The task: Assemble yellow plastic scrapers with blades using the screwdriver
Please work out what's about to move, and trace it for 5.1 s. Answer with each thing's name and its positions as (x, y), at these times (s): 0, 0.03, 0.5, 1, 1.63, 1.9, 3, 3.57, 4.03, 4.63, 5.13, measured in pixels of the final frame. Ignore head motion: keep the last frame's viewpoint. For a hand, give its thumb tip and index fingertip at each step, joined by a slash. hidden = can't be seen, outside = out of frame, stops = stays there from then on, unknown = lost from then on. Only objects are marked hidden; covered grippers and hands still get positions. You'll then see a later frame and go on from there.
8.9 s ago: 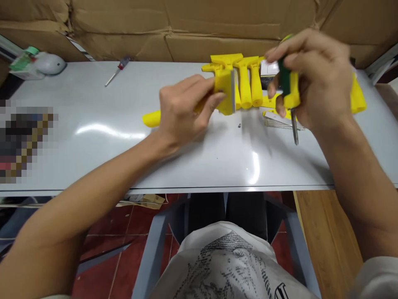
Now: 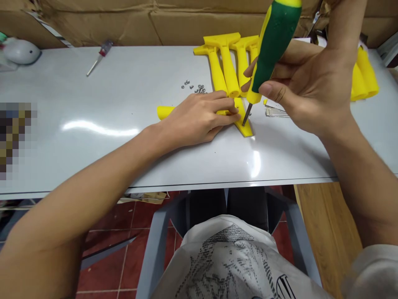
green and yellow screwdriver: (269, 54) (269, 54) (278, 51) (272, 55) (272, 57) (273, 58) (282, 60) (281, 69) (274, 66) (283, 54) (291, 44)
right hand: (259, 92)/outside (259, 92)/outside (260, 75)/(293, 32) (252, 71)/outside (285, 79)/outside (257, 73)/(277, 1) (266, 68)/(300, 31) (228, 78)/outside (259, 82)/(274, 26) unknown

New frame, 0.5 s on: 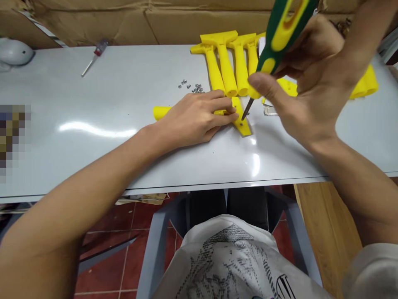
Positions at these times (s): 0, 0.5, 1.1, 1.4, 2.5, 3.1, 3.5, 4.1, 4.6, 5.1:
green and yellow screwdriver: (275, 48) (269, 52) (269, 54) (270, 55) (280, 58) (278, 66) (271, 63) (280, 51) (289, 39) (320, 74)
right hand: (257, 73)/(290, 28) (250, 69)/outside (283, 77)/outside (254, 71)/outside (263, 66)/(298, 27) (224, 77)/outside (257, 80)/(271, 22) unknown

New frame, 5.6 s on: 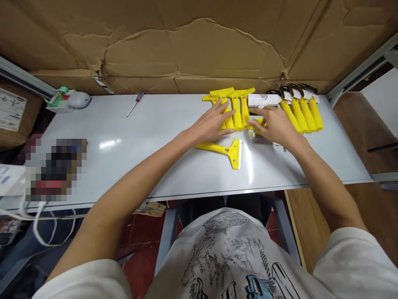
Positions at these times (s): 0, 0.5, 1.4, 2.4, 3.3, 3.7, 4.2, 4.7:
green and yellow screwdriver: (258, 124) (283, 127) (283, 127) (283, 127) (282, 122) (294, 116) (307, 108) (297, 109)
left hand: (231, 132)/(235, 111) (225, 130)/(224, 116) (221, 127)/(225, 114) (216, 127)/(219, 128) (224, 143)/(227, 144) (222, 143)/(223, 144) (223, 146)/(224, 148) (225, 148)/(225, 150)
right hand: (249, 120)/(249, 111) (238, 126)/(229, 115) (263, 120)/(256, 107) (269, 142)/(266, 142) (276, 125)/(280, 105) unknown

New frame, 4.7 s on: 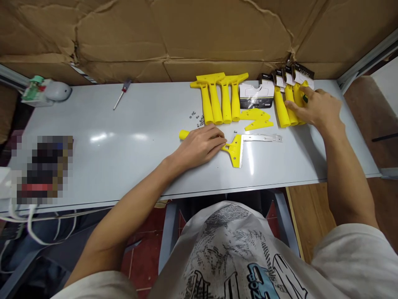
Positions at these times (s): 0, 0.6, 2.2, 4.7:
green and yellow screwdriver: (305, 97) (269, 135) (253, 147) (253, 147)
yellow scraper with blade: (218, 145) (214, 147) (196, 149) (202, 132)
left hand: (224, 143)/(225, 145) (219, 150)/(224, 143) (204, 152)/(209, 144) (215, 129)/(217, 133)
right hand: (285, 103)/(300, 89) (269, 140)/(255, 127) (239, 126)/(236, 132) (233, 100)/(234, 104)

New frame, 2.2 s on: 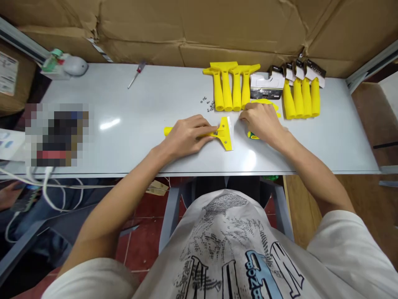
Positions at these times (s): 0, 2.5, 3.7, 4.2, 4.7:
yellow scraper with blade: (205, 133) (213, 117) (215, 119) (209, 126) (214, 133)
left hand: (213, 136)/(217, 130) (225, 114)/(226, 119) (232, 121)/(225, 124) (219, 126)/(227, 124) (229, 130)/(233, 133)
right hand: (246, 117)/(242, 123) (245, 86)/(246, 89) (226, 117)/(235, 113) (250, 122)/(234, 121) (269, 137)/(254, 127)

